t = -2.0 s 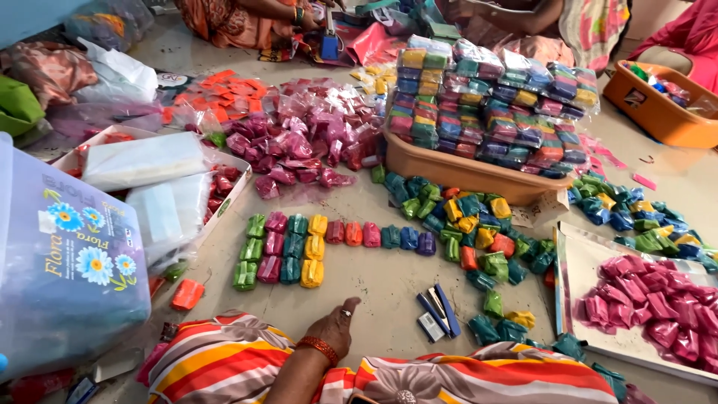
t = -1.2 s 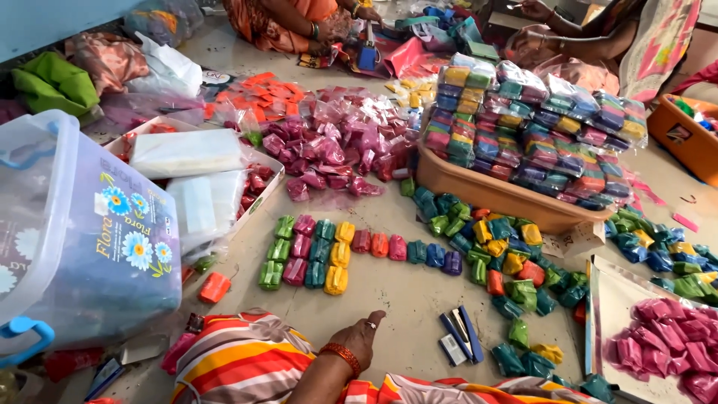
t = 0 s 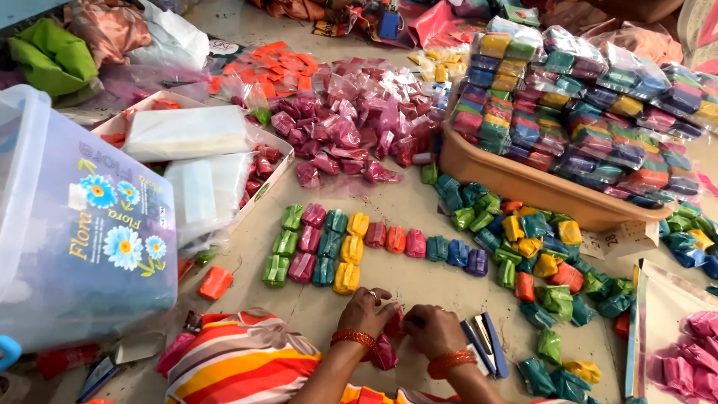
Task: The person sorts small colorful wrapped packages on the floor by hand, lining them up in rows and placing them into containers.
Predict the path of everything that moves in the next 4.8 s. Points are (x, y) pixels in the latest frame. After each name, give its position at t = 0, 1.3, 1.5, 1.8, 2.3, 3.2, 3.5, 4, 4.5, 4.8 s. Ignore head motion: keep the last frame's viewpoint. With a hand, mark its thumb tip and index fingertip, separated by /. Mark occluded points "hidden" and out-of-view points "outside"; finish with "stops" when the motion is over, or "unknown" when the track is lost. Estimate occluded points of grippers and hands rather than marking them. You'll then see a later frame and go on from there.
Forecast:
orange wrapped packet: (525, 286) (525, 286) (525, 286) (525, 286) (525, 286) (522, 286) (519, 289) (526, 294) (526, 292) (432, 296)
dark red wrapped packet: (394, 321) (372, 253) stops
magenta wrapped packet: (384, 353) (384, 353) (391, 359) (394, 360) (394, 366) (395, 379) stops
left hand: (395, 306)/(385, 297) (370, 315)/(365, 308) (399, 355)/(393, 318) (393, 379)/(395, 345) (415, 379)/(408, 352) (401, 342)/(399, 337) (400, 343)/(399, 337) (399, 342)/(398, 337) (402, 341)/(400, 335) (401, 315)/(401, 309)
right hand: (405, 322)/(408, 318) (444, 310)/(443, 311) (442, 343)/(438, 315) (437, 338)/(433, 317) (437, 363)/(438, 357) (527, 288)/(533, 287) (510, 297)/(529, 290) (538, 284)/(541, 276) (521, 297)/(536, 294) (433, 310)/(443, 288)

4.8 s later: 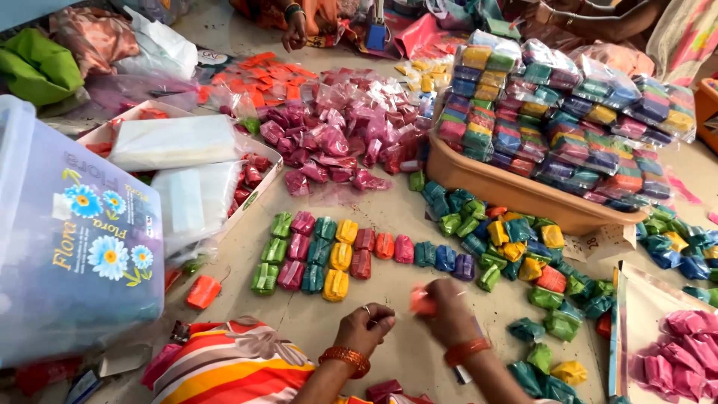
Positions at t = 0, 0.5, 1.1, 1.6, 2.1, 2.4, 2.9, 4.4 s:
orange wrapped packet: (422, 302) (388, 327) (392, 340) (390, 325) (392, 342) (393, 343) (390, 354) (384, 260)
left hand: (392, 322)/(392, 316) (383, 330)/(373, 319) (384, 338)/(380, 329) (391, 333)/(380, 332) (382, 324)/(376, 325) (385, 322)/(374, 327) (385, 348)/(373, 345) (377, 322)/(370, 324)
right hand: (423, 316)/(432, 294) (399, 328)/(401, 318) (398, 333)/(401, 329) (400, 334)/(401, 330) (401, 330)/(407, 337) (404, 327)/(409, 334) (399, 349)/(407, 344) (524, 271)/(524, 266)

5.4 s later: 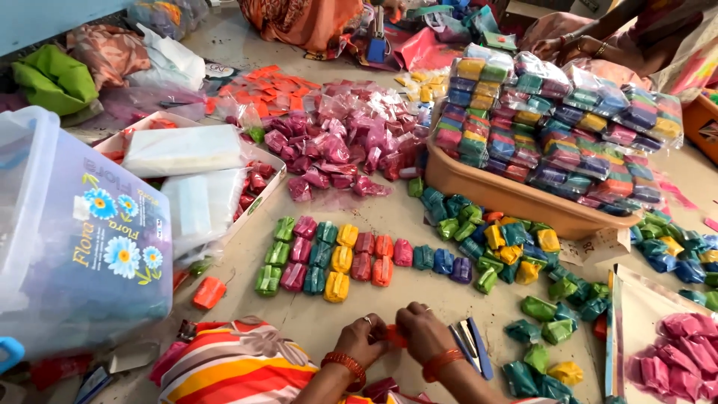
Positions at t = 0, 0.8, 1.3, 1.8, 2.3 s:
left hand: (386, 342)/(383, 332) (386, 327)/(381, 326) (384, 331)/(379, 328) (384, 335)/(380, 333) (393, 321)/(388, 326)

